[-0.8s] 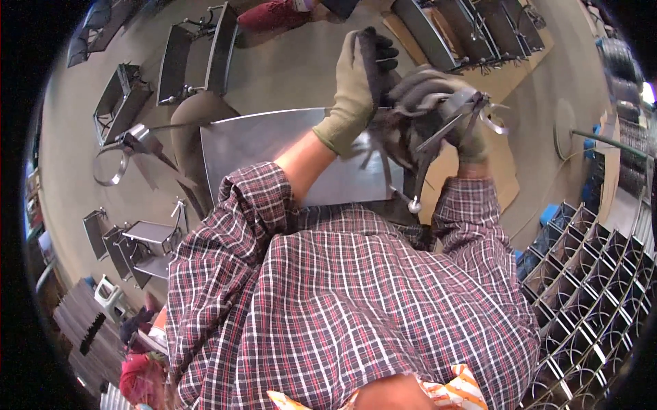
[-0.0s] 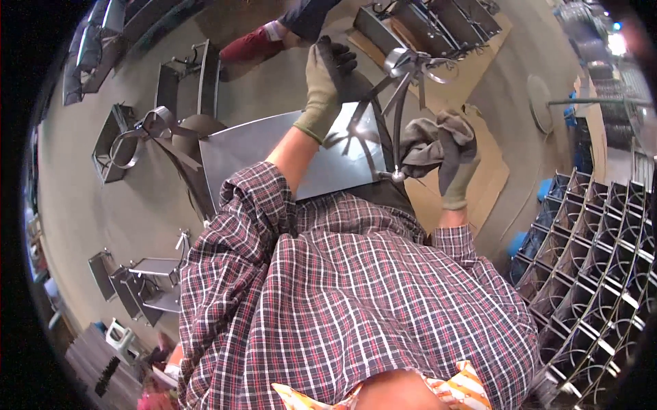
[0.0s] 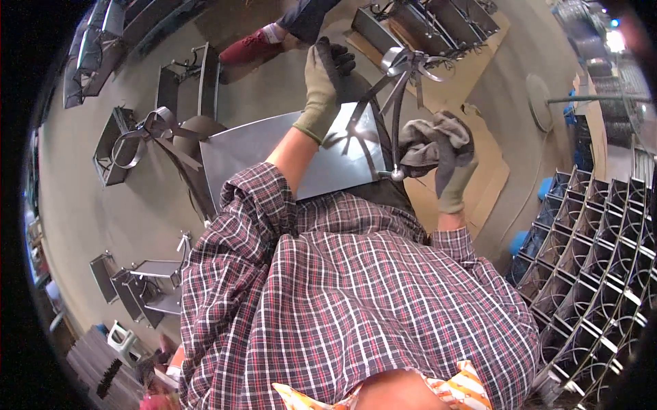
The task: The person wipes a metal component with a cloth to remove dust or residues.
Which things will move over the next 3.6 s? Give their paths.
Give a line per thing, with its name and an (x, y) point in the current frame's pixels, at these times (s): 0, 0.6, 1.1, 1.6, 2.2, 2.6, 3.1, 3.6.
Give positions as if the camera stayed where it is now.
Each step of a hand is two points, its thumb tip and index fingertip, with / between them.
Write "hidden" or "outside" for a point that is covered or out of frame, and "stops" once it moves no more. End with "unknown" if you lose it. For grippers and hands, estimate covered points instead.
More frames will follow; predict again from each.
grey wiping cloth: (426, 143) (376, 106) (371, 112) (427, 142) (403, 72) (408, 90) (413, 96) (440, 81)
metal shelf rack with bow ornaments: (295, 156) (287, 140) (286, 141) (288, 139) (298, 137) (306, 139) stops
left hand: (324, 45)/(333, 44) (322, 35)/(332, 40) (324, 37)/(333, 40) (318, 35)/(328, 37) (338, 36)/(344, 37) (348, 39)/(353, 40) stops
right hand: (439, 134)/(441, 123) (368, 112)/(367, 93) (363, 112)/(359, 96) (445, 113)/(444, 89) (397, 74)/(421, 27) (411, 75)/(425, 45) (434, 65)/(430, 44) (444, 80)/(449, 67)

